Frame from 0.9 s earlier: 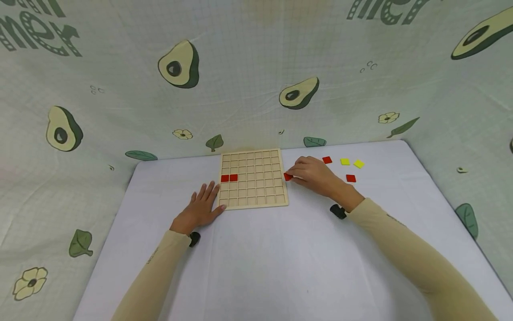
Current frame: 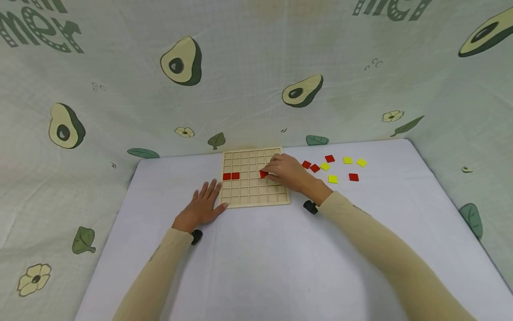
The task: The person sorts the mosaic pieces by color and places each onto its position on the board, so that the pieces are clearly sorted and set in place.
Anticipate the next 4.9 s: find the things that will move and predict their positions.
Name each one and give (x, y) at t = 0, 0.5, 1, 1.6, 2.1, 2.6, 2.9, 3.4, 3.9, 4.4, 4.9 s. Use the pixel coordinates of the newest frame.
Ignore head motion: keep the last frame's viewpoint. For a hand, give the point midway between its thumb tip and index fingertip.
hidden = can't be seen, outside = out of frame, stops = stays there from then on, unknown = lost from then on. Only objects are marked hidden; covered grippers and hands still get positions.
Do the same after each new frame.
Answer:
red square mosaic tile: (264, 174) (253, 175) (246, 174) stops
right hand: (265, 175) (254, 175) (245, 176) (244, 176) (245, 177) (245, 176) (245, 176) (244, 180) (249, 180) (276, 175) (316, 176)

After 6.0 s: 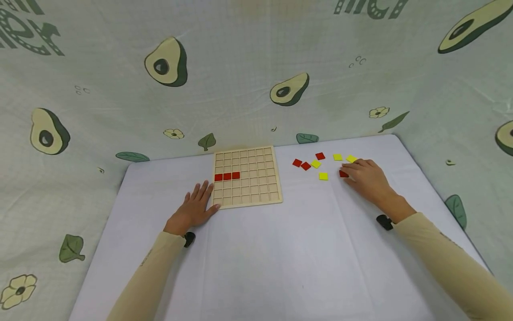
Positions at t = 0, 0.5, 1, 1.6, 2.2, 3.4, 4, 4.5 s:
red square mosaic tile: (343, 174) (344, 174) (344, 174) (343, 175) (339, 172) (291, 170) (272, 173) (261, 177)
right hand: (349, 175) (350, 175) (349, 176) (349, 177) (346, 175) (295, 171) (275, 174) (262, 179)

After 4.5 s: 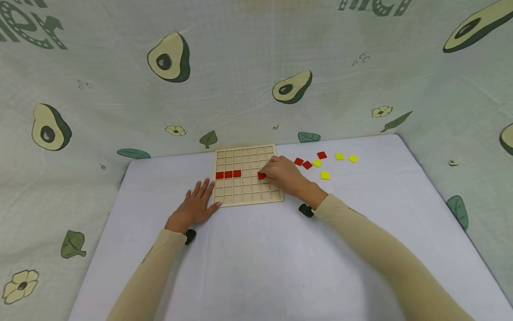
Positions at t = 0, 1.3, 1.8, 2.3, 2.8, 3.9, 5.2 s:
red square mosaic tile: (262, 176) (246, 171) stops
right hand: (263, 177) (247, 172) (246, 173) (246, 172) (247, 178) (302, 166) (312, 165)

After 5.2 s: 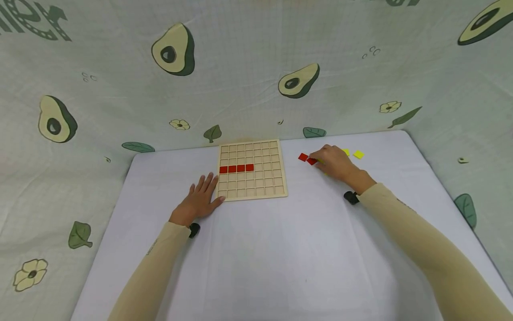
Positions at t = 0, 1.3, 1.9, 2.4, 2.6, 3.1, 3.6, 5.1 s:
red square mosaic tile: (312, 160) (312, 163) (311, 164) (301, 163) (294, 164) (277, 163) (264, 165) (258, 167)
right hand: (317, 162) (317, 164) (316, 165) (307, 166) (300, 166) (281, 164) (266, 167) (259, 169)

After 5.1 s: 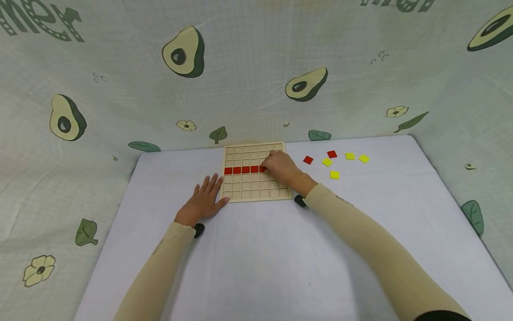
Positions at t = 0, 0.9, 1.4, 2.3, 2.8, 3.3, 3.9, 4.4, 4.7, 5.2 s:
red square mosaic tile: (332, 154) (332, 154) (332, 154) (332, 155) (332, 154) (333, 154) (332, 156) (333, 152) (324, 151) (301, 160)
right hand: (265, 171) (267, 174) (282, 168) (337, 158) (339, 157) (336, 156) (337, 157) (338, 153) (329, 152) (304, 161)

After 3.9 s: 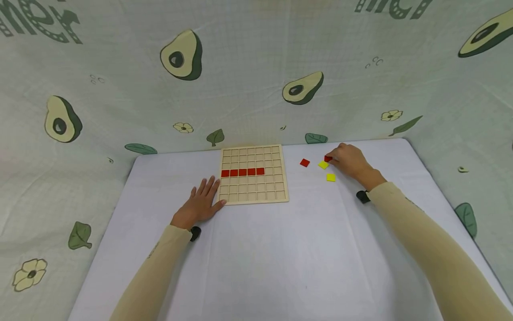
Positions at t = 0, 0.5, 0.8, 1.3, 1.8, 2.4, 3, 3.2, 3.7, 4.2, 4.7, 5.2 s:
red square mosaic tile: (328, 159) (329, 155) (321, 154) (297, 162) (278, 166) (272, 169) stops
right hand: (333, 159) (334, 156) (325, 155) (301, 163) (281, 167) (273, 171) (271, 172) (271, 172) (270, 172) (271, 172) (272, 176) (274, 176)

